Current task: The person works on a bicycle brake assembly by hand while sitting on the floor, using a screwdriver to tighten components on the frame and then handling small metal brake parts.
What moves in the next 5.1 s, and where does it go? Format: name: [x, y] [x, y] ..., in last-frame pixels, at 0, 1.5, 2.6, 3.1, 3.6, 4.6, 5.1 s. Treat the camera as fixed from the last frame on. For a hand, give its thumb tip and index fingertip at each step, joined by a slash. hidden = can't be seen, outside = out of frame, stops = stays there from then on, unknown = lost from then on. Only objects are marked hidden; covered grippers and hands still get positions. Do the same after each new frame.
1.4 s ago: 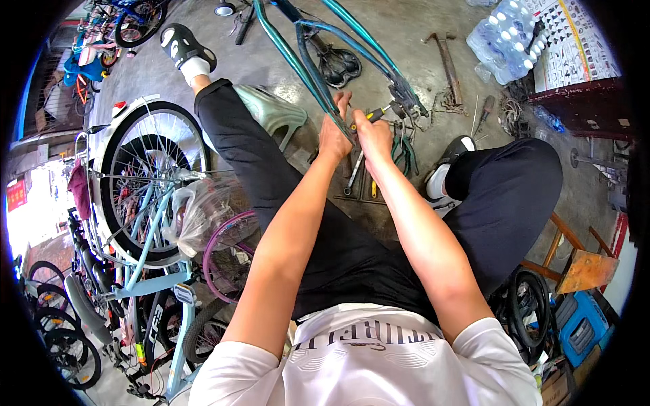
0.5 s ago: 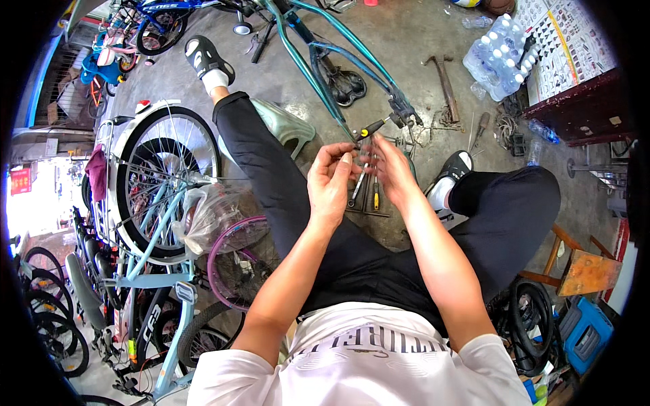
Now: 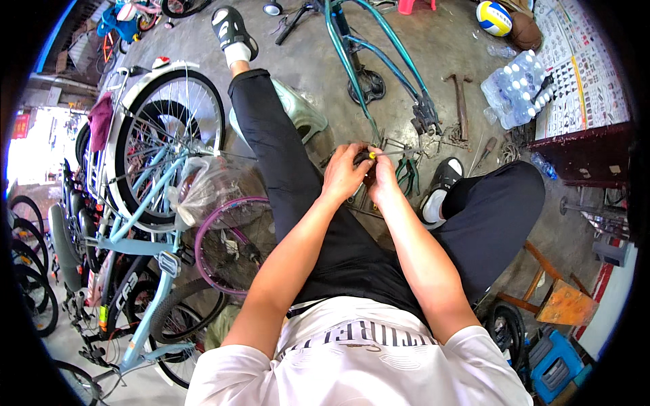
yellow and black T-handle driver: [370, 155] [396, 131] [387, 132] [387, 134] [387, 138] [388, 147] [376, 171]
teal bicycle frame: [355, 49] [382, 28] [381, 21] [383, 25] stops
left hand: [369, 161]/[364, 146] [390, 143]/[386, 131] [370, 139]/[364, 136] [381, 141]/[383, 152] [384, 156]/[364, 129] [393, 175]/[380, 139] [373, 184]/[365, 167]
right hand: [375, 150]/[364, 149] [440, 110]/[434, 107] [414, 117]/[410, 118] [415, 117]/[409, 117] [413, 110]/[413, 121] [407, 121]/[406, 128] [390, 155]/[389, 157]

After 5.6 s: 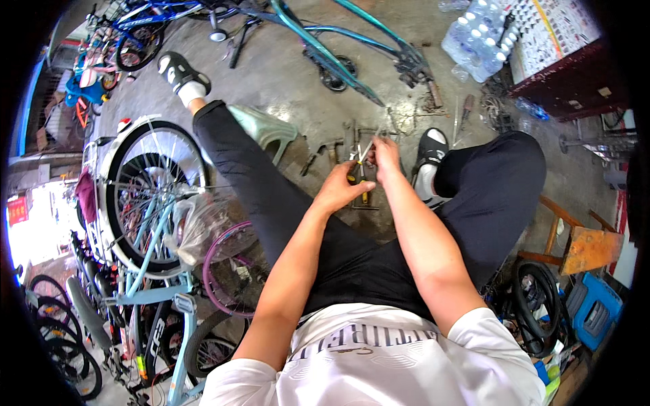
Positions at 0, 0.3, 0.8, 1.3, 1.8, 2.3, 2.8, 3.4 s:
yellow and black T-handle driver: [359, 165] [367, 146] [369, 139] [362, 136] [358, 131] [362, 136] [357, 134] [364, 141]
left hand: [368, 185]/[351, 158] [372, 174]/[363, 141] [370, 172]/[372, 141] [337, 130]/[352, 135] [355, 147]/[343, 126] [348, 154]/[337, 131] [348, 148]/[332, 129] [347, 161]/[342, 137]
right hand: [374, 136]/[371, 139] [393, 105]/[386, 105] [401, 103]/[394, 100] [395, 102]/[382, 103] [391, 100]/[382, 102] stops

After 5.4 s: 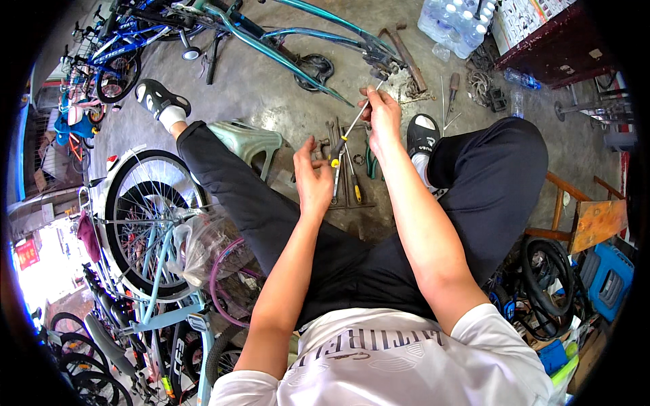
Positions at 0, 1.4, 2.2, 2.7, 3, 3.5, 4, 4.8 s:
yellow and black T-handle driver: [341, 143] [341, 141] [343, 145] [338, 142] [340, 143] [340, 147] [328, 151] [326, 153]
dark metal brake caliper: [377, 69] [379, 70] [380, 72] [380, 73] [378, 72] [377, 75] [367, 92] [364, 100]
left hand: [323, 153]/[315, 136] [335, 154]/[331, 145] [325, 151]/[331, 154] [326, 151]/[323, 143] [329, 151]/[337, 162] [342, 164]/[333, 150] [322, 162]/[321, 154] [317, 156]/[319, 155]
right hand: [371, 86]/[362, 92] [373, 72]/[373, 70] [372, 74]/[372, 71] [372, 73]/[372, 71] [371, 73]/[373, 71] [368, 77]/[370, 74] [358, 89]/[363, 81] [372, 100]/[366, 89]

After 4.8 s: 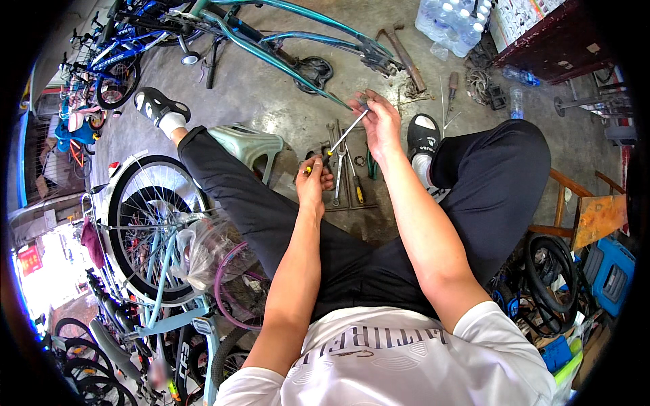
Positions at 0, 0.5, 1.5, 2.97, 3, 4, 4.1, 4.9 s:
yellow and black T-handle driver: [327, 156] [329, 158] [335, 174] [326, 195] [326, 195] [325, 200] stops
dark metal brake caliper: [364, 103] [368, 108] [394, 129] [394, 143] [394, 143] [397, 152] [392, 154] [389, 158]
left hand: [318, 159]/[320, 158] [318, 158]/[321, 164] [327, 175]/[326, 180] [322, 193]/[315, 195] [323, 192]/[316, 193] [381, 159]/[388, 147] [379, 164]/[385, 151] [374, 161]/[382, 156]
right hand: [371, 102]/[366, 91] [380, 111]/[370, 98] [402, 123]/[397, 120] [394, 152]/[394, 133] [394, 152]/[394, 132] [399, 165]/[405, 144] [395, 169]/[402, 147] [396, 147]/[397, 153]

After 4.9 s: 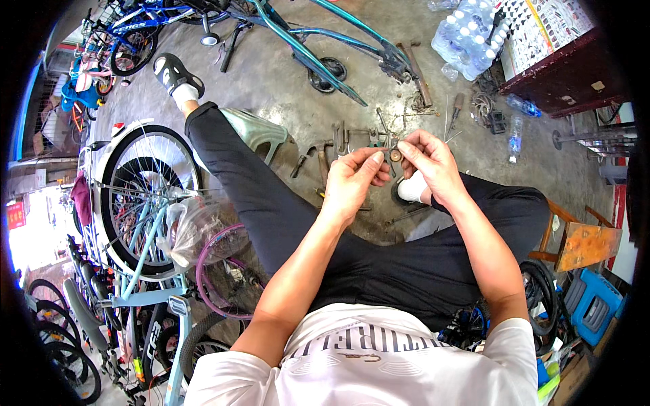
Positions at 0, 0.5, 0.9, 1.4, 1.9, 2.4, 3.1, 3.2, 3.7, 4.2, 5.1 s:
dark metal brake caliper: [394, 154] [392, 156] [391, 156] [394, 151] [392, 154] [391, 155] [389, 150] [388, 153] [381, 152] [380, 159] [376, 164]
left hand: [380, 156]/[387, 153] [376, 155]/[384, 153] [389, 165]/[381, 156] [391, 169]/[386, 153] [391, 171]/[381, 146] [391, 172]/[381, 146] [384, 162]/[375, 144] [381, 160]/[375, 146] [386, 160]/[380, 141] [369, 151]/[376, 143] [363, 153]/[374, 163]
right hand: [402, 145]/[402, 151] [402, 145]/[399, 150] [400, 146]/[393, 152] [402, 150]/[389, 143] [399, 154]/[386, 140] [398, 157]/[388, 141] [396, 160]/[396, 142] [393, 163]/[395, 145] [394, 162]/[397, 153] [391, 168]/[396, 160] [392, 169]/[388, 165]

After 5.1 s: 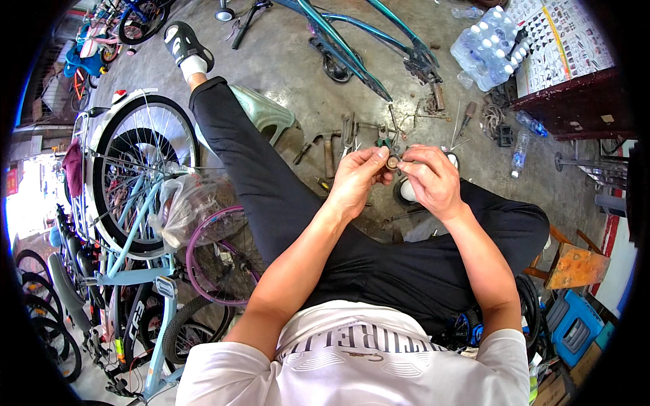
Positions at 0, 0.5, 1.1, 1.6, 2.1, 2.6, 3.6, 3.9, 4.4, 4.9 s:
dark metal brake caliper: [393, 161] [386, 156] [390, 158] [363, 185] [361, 203] [368, 196] hidden hidden hidden hidden
small metal bolt: hidden hidden hidden hidden [406, 140] [411, 144] [392, 153] [391, 154] [389, 158] [393, 155]
left hand: [381, 149]/[390, 160] [377, 147]/[383, 157] [382, 153]/[387, 161] [365, 188]/[357, 189] [365, 205]/[354, 205] [374, 199]/[368, 198] [384, 151]/[384, 151] [381, 149]/[384, 154] stops
right hand: [408, 169]/[406, 164] [400, 169]/[405, 153] [396, 171]/[402, 160] [418, 159]/[422, 156] [402, 144]/[410, 144] [410, 145]/[412, 143] [398, 159]/[400, 150] [395, 163]/[398, 157] [396, 166]/[401, 151] [400, 159]/[396, 155]

